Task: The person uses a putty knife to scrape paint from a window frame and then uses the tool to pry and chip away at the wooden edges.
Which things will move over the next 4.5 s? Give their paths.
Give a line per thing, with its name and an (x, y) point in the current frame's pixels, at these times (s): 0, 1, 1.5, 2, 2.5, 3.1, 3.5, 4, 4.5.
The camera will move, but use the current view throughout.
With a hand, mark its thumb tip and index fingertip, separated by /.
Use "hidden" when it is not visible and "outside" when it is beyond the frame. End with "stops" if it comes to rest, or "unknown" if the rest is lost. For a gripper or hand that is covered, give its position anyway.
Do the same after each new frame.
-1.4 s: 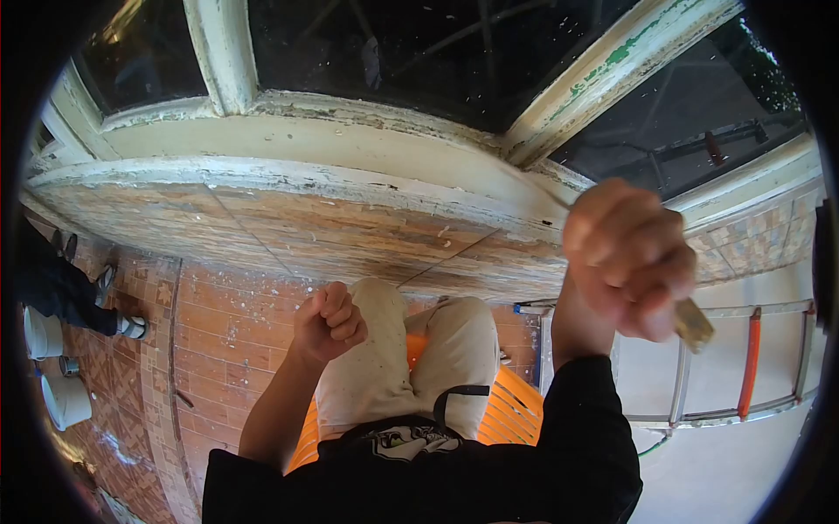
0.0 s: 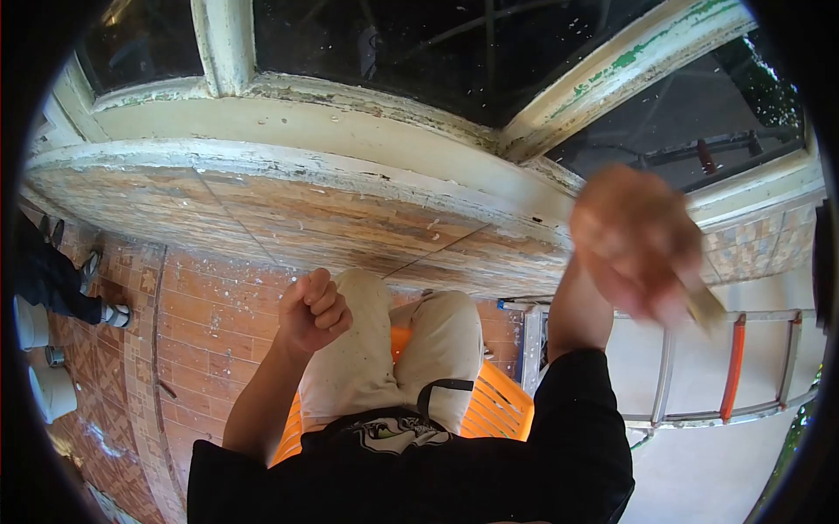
putty knife with wooden handle: (627, 238) (636, 240) (643, 229) (498, 337) (471, 360) (447, 340) (402, 310) (477, 337) (484, 363)
left hand: (298, 276)/(306, 303) (285, 269)/(297, 298) (289, 269)/(299, 301) (386, 313)/(374, 305) (430, 364)/(438, 355) (417, 338)/(440, 326) (402, 318)/(401, 302) (481, 344)/(475, 333) (465, 353)/(479, 346)
right hand: (673, 312)/(645, 289) (678, 337)/(654, 299) (685, 318)/(651, 280) (580, 368)/(518, 358) (541, 379)/(484, 379) (543, 388)/(521, 348) (545, 391)/(542, 387) (535, 399)/(530, 404) (522, 413)/(538, 393)

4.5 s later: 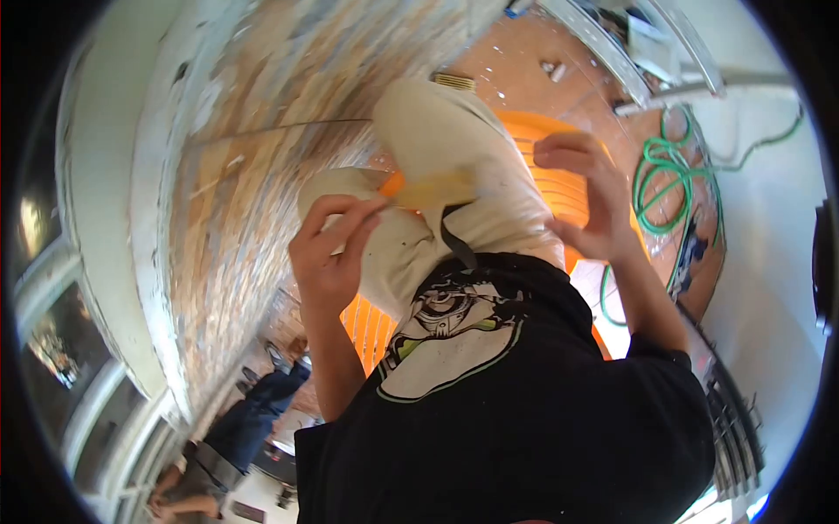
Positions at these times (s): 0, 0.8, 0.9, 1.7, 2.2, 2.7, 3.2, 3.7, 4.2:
putty knife with wooden handle: (409, 195) (408, 280) (379, 260) (98, 424) (94, 409) (96, 421) (108, 432) (104, 428) (90, 408)
left hand: (364, 219)/(361, 200) (398, 280)/(395, 266) (368, 269)/(365, 256) (305, 254)/(293, 238) (299, 257)/(289, 243) (301, 256)/(292, 243) (301, 258)/(294, 246) (300, 255)/(291, 242) (303, 260)/(295, 248)
right hand: (539, 223)/(543, 164) (390, 370)/(417, 322) (326, 271)/(386, 268) unknown

